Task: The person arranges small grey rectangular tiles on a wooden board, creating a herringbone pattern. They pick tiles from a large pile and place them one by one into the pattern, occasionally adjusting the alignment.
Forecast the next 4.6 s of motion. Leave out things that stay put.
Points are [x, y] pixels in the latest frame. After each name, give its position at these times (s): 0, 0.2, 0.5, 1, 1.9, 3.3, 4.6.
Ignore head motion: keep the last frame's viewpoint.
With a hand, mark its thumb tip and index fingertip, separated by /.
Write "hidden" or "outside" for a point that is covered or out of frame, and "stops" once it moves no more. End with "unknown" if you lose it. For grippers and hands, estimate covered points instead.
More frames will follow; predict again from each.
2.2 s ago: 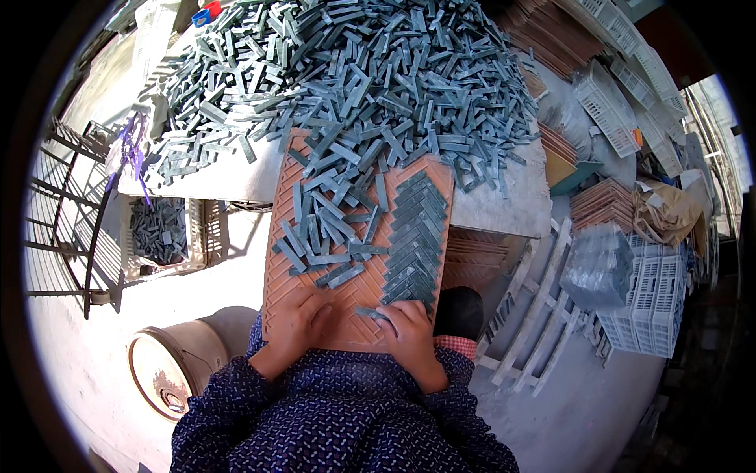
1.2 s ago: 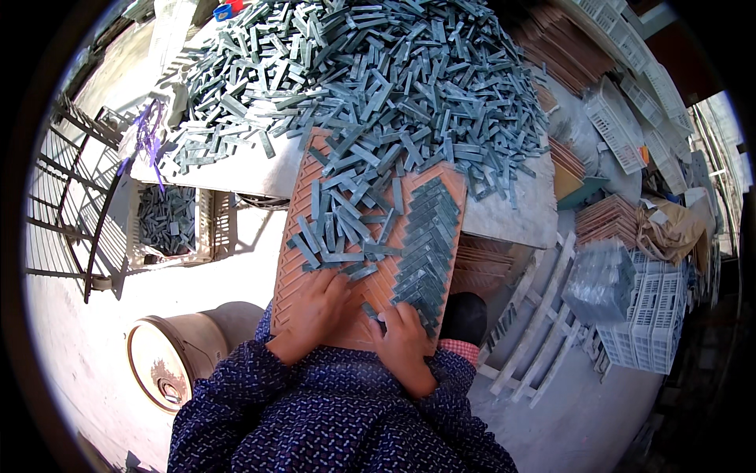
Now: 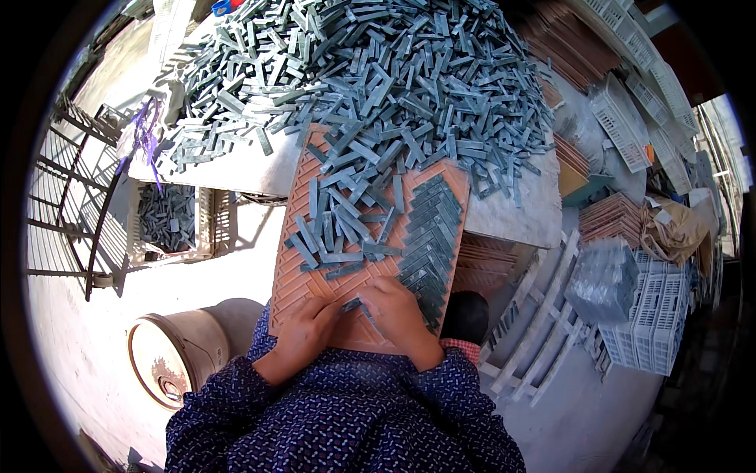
grey rectangular tile: [345, 271] [345, 271] [345, 271] [347, 270] [351, 298] [353, 297] [346, 303]
grey rectangular tile: [382, 248] [382, 248] [378, 249] [373, 283] [372, 298] hidden [379, 313]
left hand: [332, 320]/[339, 304] [332, 326]/[338, 307] [337, 325]/[342, 304] [337, 288]/[336, 271] [335, 312]/[338, 298] [341, 309]/[342, 295] [331, 283]/[334, 268]
right hand: [364, 299]/[361, 291] [364, 300]/[362, 292] [392, 267]/[392, 252] [375, 295]/[381, 277] [379, 307]/[373, 288] [367, 288]/[371, 286] [378, 277]/[388, 268]

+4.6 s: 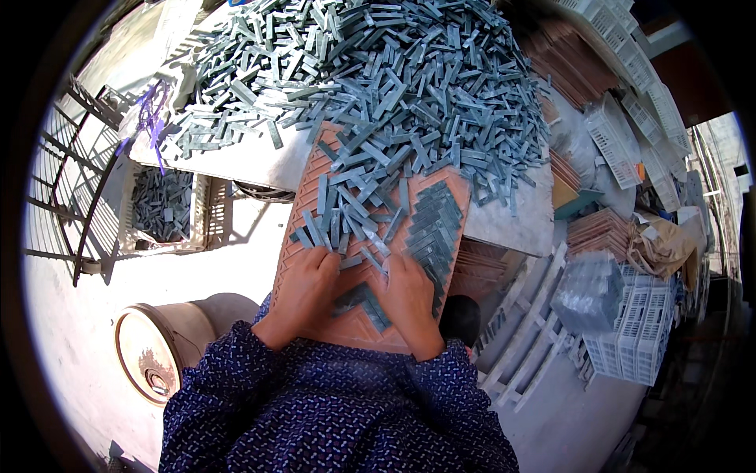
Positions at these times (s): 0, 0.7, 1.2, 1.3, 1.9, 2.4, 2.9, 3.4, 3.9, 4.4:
grey rectangular tile: [350, 263] [350, 283] [359, 278] [359, 278] [354, 281] hidden hidden hidden hidden hidden
grey rectangular tile: [373, 261] [370, 284] [376, 286] [375, 284] hidden hidden hidden hidden hidden hidden
pale grey rectangular tile: [378, 244] [378, 244] [378, 244] [378, 244] [378, 244] [378, 244] [380, 251] [384, 277] [380, 278] [387, 287]
left hand: [332, 280]/[337, 265] [333, 296]/[338, 281] [342, 297]/[346, 282] [342, 297]/[347, 281] [342, 300]/[347, 276] [343, 306]/[345, 284] [346, 302]/[348, 279] [360, 311]/[372, 288] [354, 308]/[365, 287] [358, 295]/[375, 271]
right hand: [379, 276]/[389, 268] [378, 295]/[372, 275] [381, 294]/[378, 273] [378, 294]/[378, 272] [369, 276]/[364, 267] [377, 263]/[378, 255] [380, 266]/[391, 255] [387, 289]/[395, 280] [389, 285]/[390, 279] [399, 270]/[401, 264]

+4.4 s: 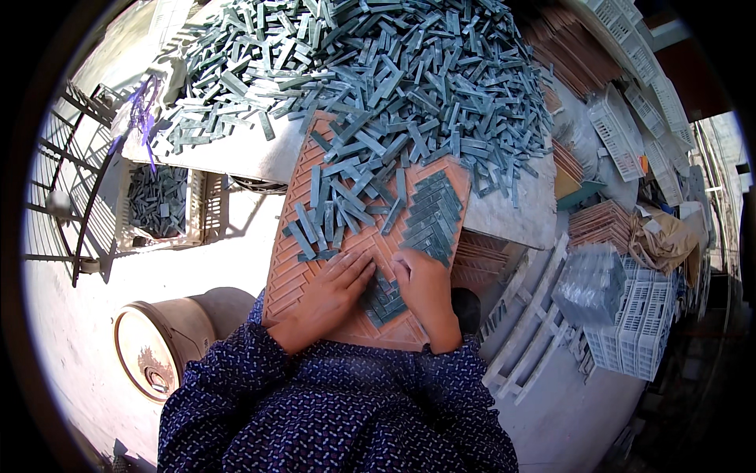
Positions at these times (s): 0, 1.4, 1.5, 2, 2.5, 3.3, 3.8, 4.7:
grey rectangular tile: [392, 216] [377, 254] [377, 255] hidden hidden hidden hidden hidden
grey rectangular tile: [328, 254] [328, 254] [328, 254] [322, 255] [349, 266] hidden hidden hidden
left hand: [354, 290]/[371, 265] [335, 291]/[345, 271] [329, 286]/[337, 266] [306, 267]/[312, 250] [330, 281]/[335, 264] [331, 281]/[339, 270] [331, 275]/[335, 265] [336, 268]/[344, 253]
right hand: [396, 263]/[398, 257] [385, 260]/[376, 244] [383, 261]/[376, 242] [337, 259]/[339, 253] [370, 266]/[365, 252] [377, 235]/[381, 225] [374, 238]/[374, 226] [382, 228]/[383, 217]

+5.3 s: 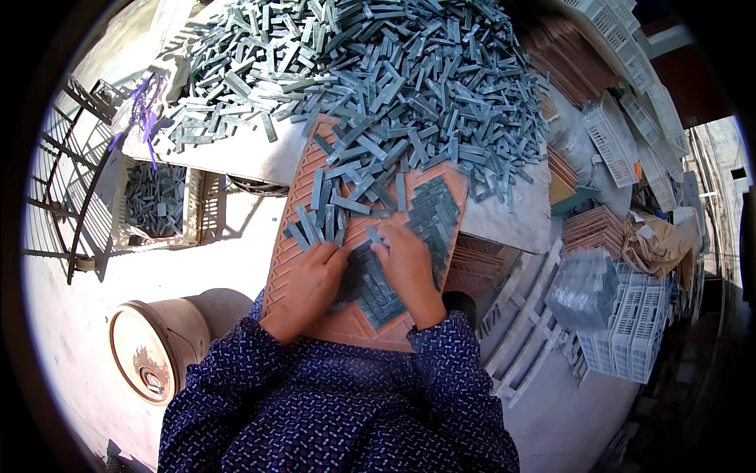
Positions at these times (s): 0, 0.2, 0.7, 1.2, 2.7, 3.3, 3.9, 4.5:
grey rectangular tile: [351, 206] [351, 206] [351, 206] [351, 206] [361, 210] [360, 240] [355, 240] hidden
left hand: [339, 269]/[346, 252] [341, 269]/[352, 250] [345, 264]/[356, 246] [346, 265]/[356, 249] [342, 216]/[351, 201] [349, 254]/[351, 240] [329, 259]/[338, 238] [330, 265]/[342, 245]
right hand: [380, 244]/[382, 230] [384, 246]/[385, 234] [385, 239]/[382, 227] [384, 243]/[381, 229] [388, 241]/[384, 217] [378, 240]/[373, 227] [375, 236]/[368, 231] [397, 206]/[400, 190]

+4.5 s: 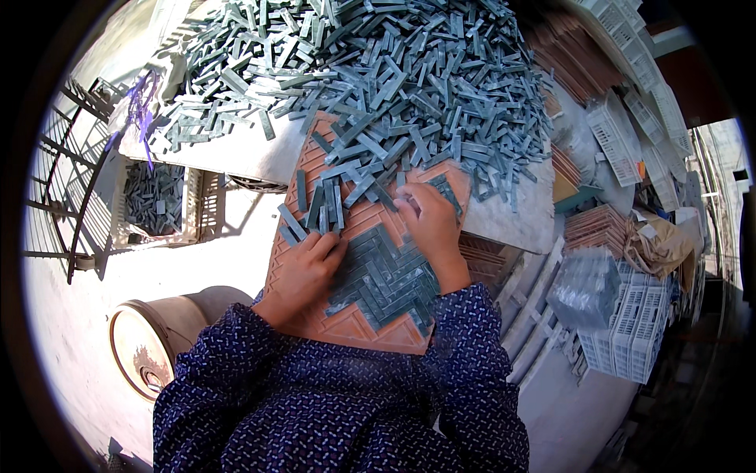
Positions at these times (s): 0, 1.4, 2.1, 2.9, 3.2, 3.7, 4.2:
grey rectangular tile: [409, 202] [390, 221] hidden hidden hidden hidden hidden
left hand: [330, 264]/[342, 244] [355, 274]/[363, 258] [378, 199]/[373, 187] [357, 243]/[360, 220] [341, 251]/[345, 233] [343, 249]/[349, 241] [370, 220]/[388, 197]
right hand: [399, 205]/[402, 188] [392, 211]/[398, 194] [410, 213]/[408, 199] [400, 217]/[400, 202] [397, 213]/[391, 196] [377, 228]/[379, 223] [423, 274]/[424, 270]

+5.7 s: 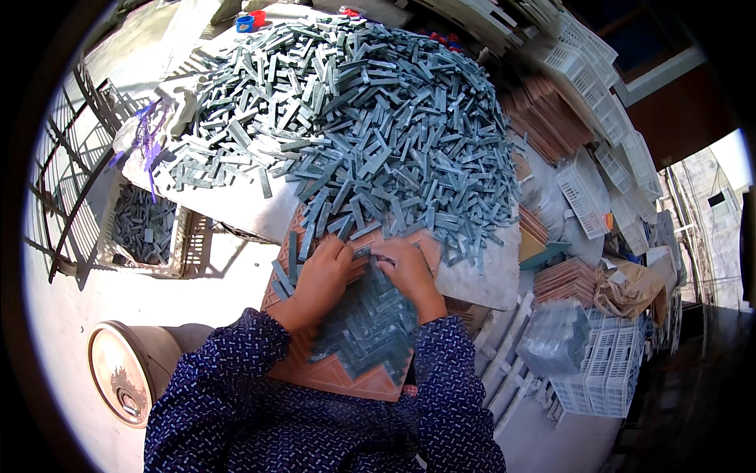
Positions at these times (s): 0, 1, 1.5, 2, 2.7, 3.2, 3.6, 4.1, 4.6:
grey rectangular tile: hidden hidden hidden [246, 289] hidden hidden [261, 305] [225, 269] [270, 272]
left hand: [356, 269]/[350, 253] [329, 282]/[335, 267] [322, 290]/[330, 274] [226, 266]/[228, 265] [262, 311]/[262, 309] [262, 322]/[264, 320] [261, 309]/[263, 306] [232, 282]/[231, 276] [274, 301]/[272, 290]
right hand: [379, 265]/[374, 248] [362, 266]/[358, 258] [358, 278]/[354, 261] [360, 285]/[362, 267] [340, 309]/[357, 276] [334, 319]/[349, 281] [325, 305]/[334, 269] [350, 210]/[334, 187] [320, 292]/[314, 266]

